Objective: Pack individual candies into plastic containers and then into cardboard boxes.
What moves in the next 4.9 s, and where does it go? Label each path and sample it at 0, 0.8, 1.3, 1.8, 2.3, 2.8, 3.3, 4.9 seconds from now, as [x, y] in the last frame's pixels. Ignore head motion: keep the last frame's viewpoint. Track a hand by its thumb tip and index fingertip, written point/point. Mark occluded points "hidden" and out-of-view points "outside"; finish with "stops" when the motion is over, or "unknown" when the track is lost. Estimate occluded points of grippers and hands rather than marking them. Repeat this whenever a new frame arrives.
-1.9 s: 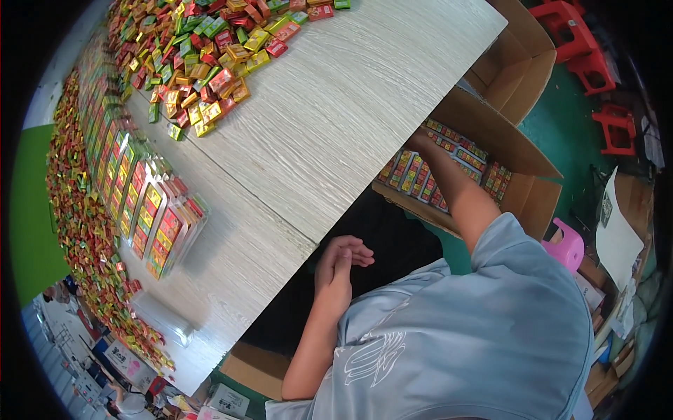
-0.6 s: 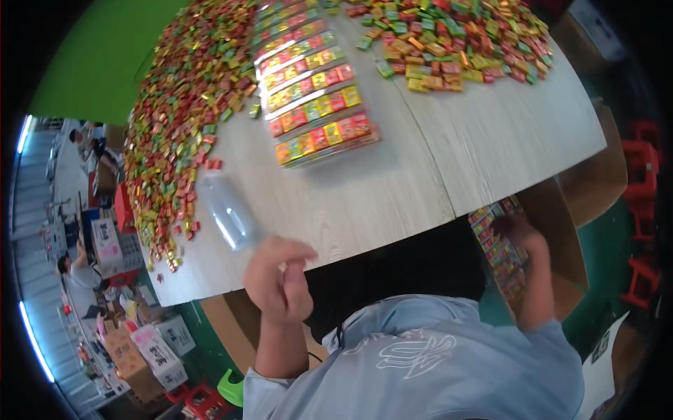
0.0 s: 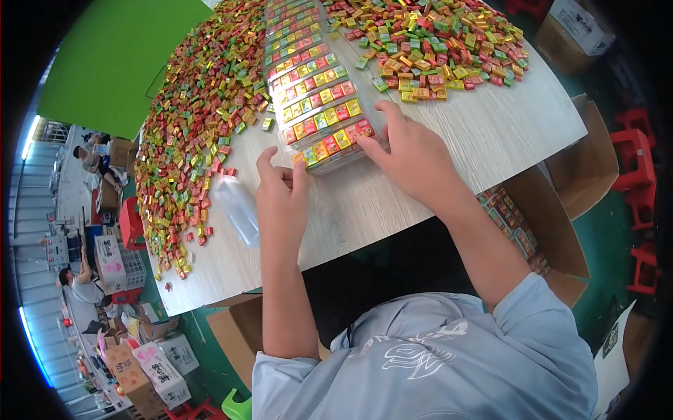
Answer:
stack of clear candy-filled containers: [332, 147] [423, 198] [468, 270] [472, 253] [496, 213] [493, 203] stops
left hand: [299, 164]/[278, 153] [381, 220]/[371, 196] [465, 285]/[472, 248] [478, 255]/[476, 239] [444, 237]/[445, 237] [423, 255]/[428, 250] stops
right hand: [367, 140]/[385, 109] [456, 187]/[445, 153] [488, 248]/[471, 206] [477, 258]/[469, 244] [502, 211]/[498, 211] [494, 199]/[491, 204] [483, 207]/[485, 207] [480, 206]/[487, 206]

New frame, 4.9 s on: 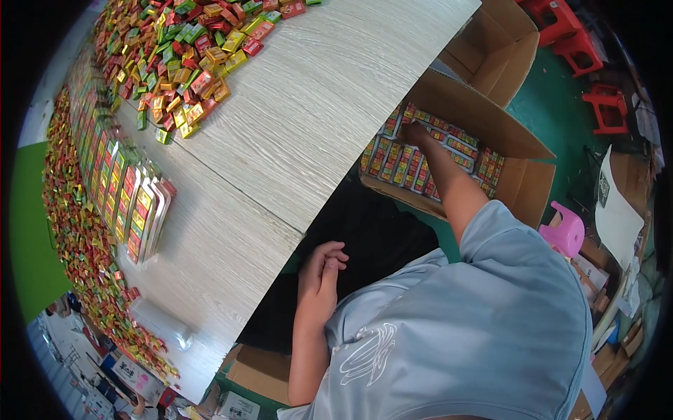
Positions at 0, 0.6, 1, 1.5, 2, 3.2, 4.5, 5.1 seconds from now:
stack of clear candy-filled containers: [405, 122] [423, 117] [404, 121] [408, 122] hidden hidden [405, 124] [405, 124]
stack of clear candy-filled containers: [146, 223] [146, 223] [146, 223] [146, 223] [146, 223] [377, 305] [399, 223] [383, 161]
left hand: [332, 255]/[341, 245] [335, 257]/[343, 246] [334, 258]/[340, 247] [348, 280]/[346, 257] [224, 336]/[211, 328] [360, 351]/[368, 314] [407, 241]/[373, 185] [317, 234]/[318, 223]
right hand: [397, 132]/[405, 126] [403, 130]/[408, 125] [393, 137]/[399, 130] [399, 135]/[404, 132] [419, 134]/[420, 133] [388, 291]/[354, 236] [406, 229]/[393, 212] [384, 151]/[389, 159]

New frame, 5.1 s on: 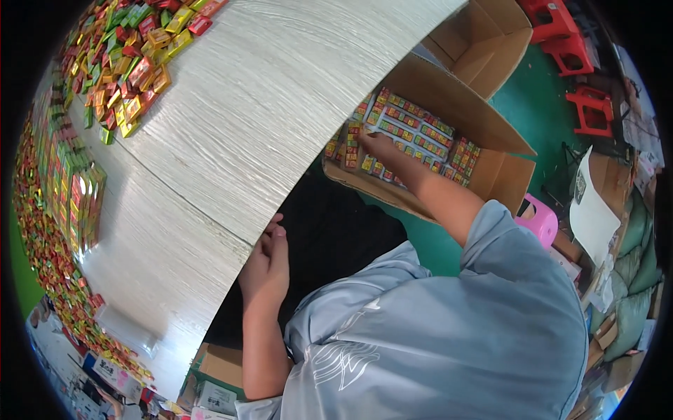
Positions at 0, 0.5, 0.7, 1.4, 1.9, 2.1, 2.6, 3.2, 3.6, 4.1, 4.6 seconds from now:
left hand: [277, 229]/[278, 217] [288, 226]/[280, 220] [282, 227]/[279, 218] [270, 232]/[270, 225] [271, 231]/[272, 226] [274, 230]/[274, 225] [270, 231]/[271, 225] [265, 235]/[266, 226] [293, 267]/[291, 252] [212, 338]/[213, 334] [208, 328]/[214, 322]
right hand: [355, 134]/[359, 143] [343, 131]/[347, 139] [345, 131]/[352, 138] [340, 135]/[348, 123] [336, 152]/[336, 148] [333, 147]/[334, 144] [327, 143]/[330, 148] [324, 147]/[325, 147] [335, 150]/[332, 142] [376, 148]/[365, 143] [364, 153]/[346, 140]

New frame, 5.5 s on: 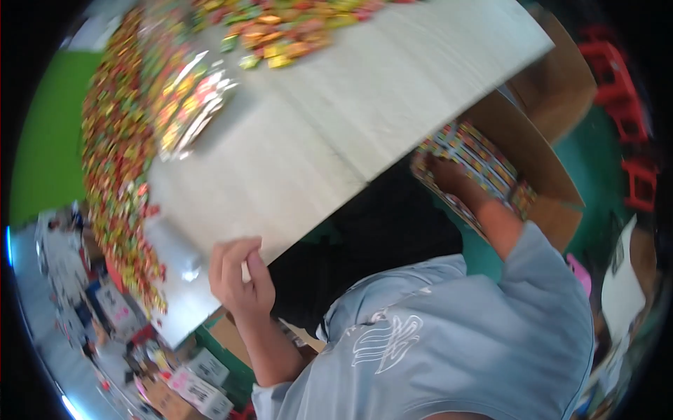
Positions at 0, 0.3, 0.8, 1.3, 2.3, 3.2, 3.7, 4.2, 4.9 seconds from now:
stack of clear candy-filled containers: [198, 111] [198, 111] [202, 111] [232, 123] [291, 155] [355, 212] [414, 212] [425, 217] [457, 159]
left hand: [250, 242]/[253, 234] [194, 171]/[172, 162] [185, 134]/[168, 131] [218, 155]/[226, 146] [277, 192]/[281, 175] [364, 216]/[357, 183] [421, 224]/[412, 202] [428, 232]/[409, 191] [388, 199]/[380, 170]
right hand: [441, 171]/[432, 158] [471, 216]/[464, 216] [225, 91]/[247, 61] [241, 89]/[264, 69] [301, 112]/[307, 89] [371, 192]/[348, 144] [428, 216]/[421, 175] [430, 224]/[420, 208] [461, 152]/[458, 147]

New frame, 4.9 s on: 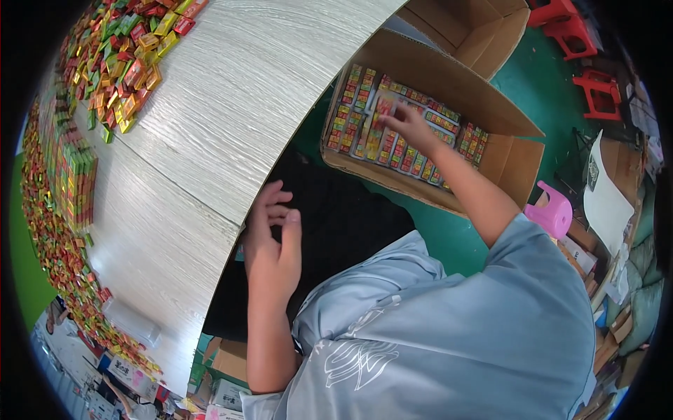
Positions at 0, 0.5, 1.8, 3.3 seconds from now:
stack of clear candy-filled containers: [377, 126] [362, 138] [358, 135] [360, 133]
left hand: [295, 212]/[278, 183] [289, 214]/[285, 199] [294, 217]/[290, 204] [295, 227]/[285, 203]
right hand: [379, 118]/[376, 112] [359, 129]/[366, 139] [352, 131]/[356, 138] [355, 131]/[357, 132]

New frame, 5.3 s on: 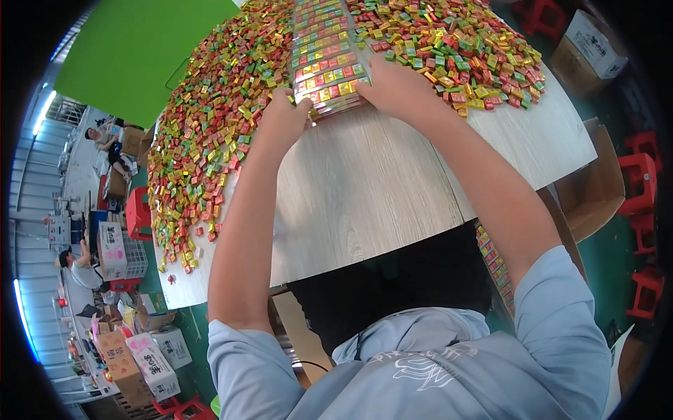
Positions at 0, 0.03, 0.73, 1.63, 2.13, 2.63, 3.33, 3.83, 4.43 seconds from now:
stack of clear candy-filled containers: [334, 97] [334, 97] [350, 120] [460, 320] [457, 316] [458, 294] [481, 254] [474, 247] [475, 248]
left hand: [309, 100]/[290, 97] [310, 100]/[291, 98] [320, 134]/[327, 141] [467, 324]/[476, 296] [468, 317]/[472, 300] [474, 297]/[465, 266] [453, 256]/[458, 249] [447, 253]/[451, 248] [447, 257]/[452, 250]
right hand: [358, 87]/[377, 68] [356, 87]/[378, 68] [376, 111]/[390, 94] [481, 314]/[466, 283] [476, 301]/[473, 266] [468, 300]/[464, 285] [489, 250]/[485, 253] [482, 244]/[475, 246] [481, 247]/[478, 251]

